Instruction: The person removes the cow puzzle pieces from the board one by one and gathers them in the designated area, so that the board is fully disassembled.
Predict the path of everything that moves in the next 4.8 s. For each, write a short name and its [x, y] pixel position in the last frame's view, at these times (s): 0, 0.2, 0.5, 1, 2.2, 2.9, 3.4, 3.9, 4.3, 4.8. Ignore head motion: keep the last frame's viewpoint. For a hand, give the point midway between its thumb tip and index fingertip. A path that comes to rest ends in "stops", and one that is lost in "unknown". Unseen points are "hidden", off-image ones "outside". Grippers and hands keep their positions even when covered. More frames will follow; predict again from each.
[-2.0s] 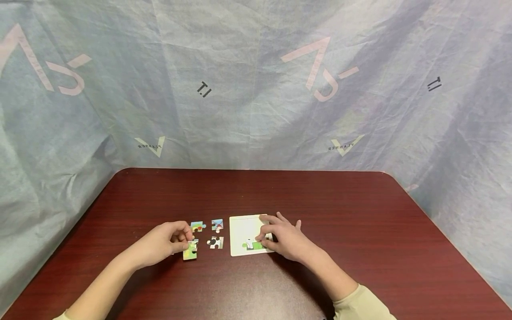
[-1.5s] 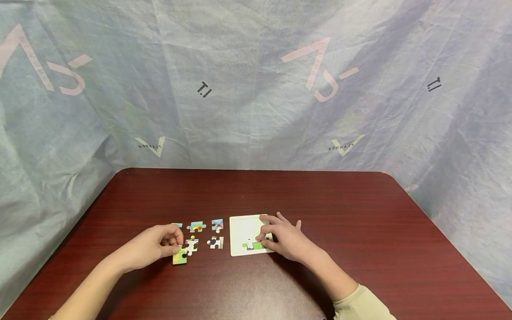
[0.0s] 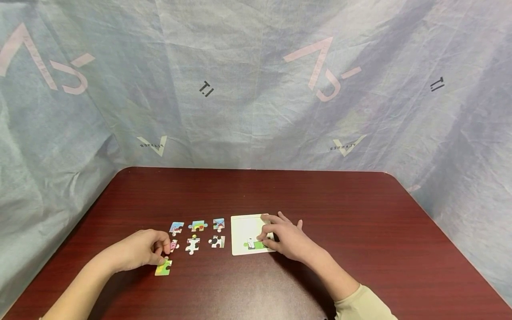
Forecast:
left hand: [169, 259] [172, 256] [181, 252] [203, 245] [238, 247] [249, 246] [252, 248] [252, 248] [250, 245] [249, 241]

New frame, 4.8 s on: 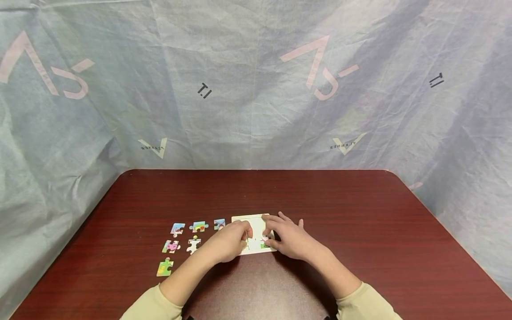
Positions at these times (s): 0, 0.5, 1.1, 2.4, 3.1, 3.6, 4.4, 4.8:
green and white cow-leg edge puzzle piece: [255, 244] [256, 243] [253, 242] [236, 250] [221, 255] [211, 260] [201, 263] [196, 265]
left hand: [249, 241] [250, 239] [250, 236] [231, 243] [215, 249] [207, 252] [196, 256] [194, 258]

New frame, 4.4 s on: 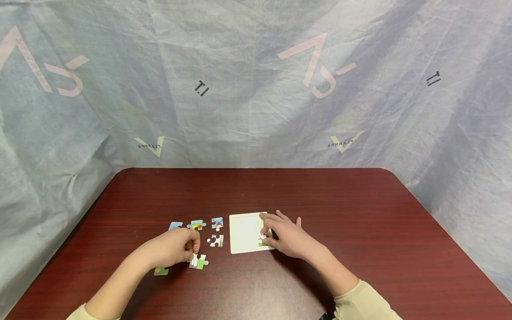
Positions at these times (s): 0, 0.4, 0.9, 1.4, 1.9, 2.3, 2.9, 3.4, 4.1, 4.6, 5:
left hand: [193, 255] [191, 257] [195, 257] [210, 256] [225, 255] [237, 251] [253, 243] [261, 241] [263, 240] [261, 239] [263, 236]

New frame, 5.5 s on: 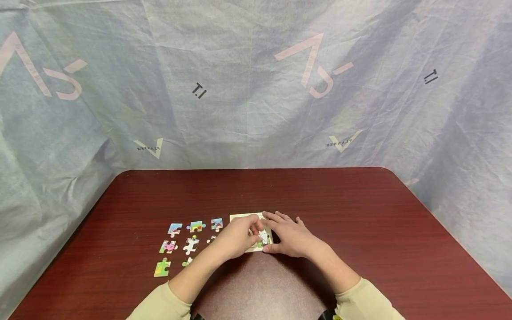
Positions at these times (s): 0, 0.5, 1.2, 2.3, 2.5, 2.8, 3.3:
white and green cow corner puzzle piece: [264, 238] [263, 238] [255, 239] [224, 248] [221, 252] [219, 256] hidden
left hand: [262, 235] [261, 234] [254, 234] [223, 244] [220, 247] [218, 251] unknown

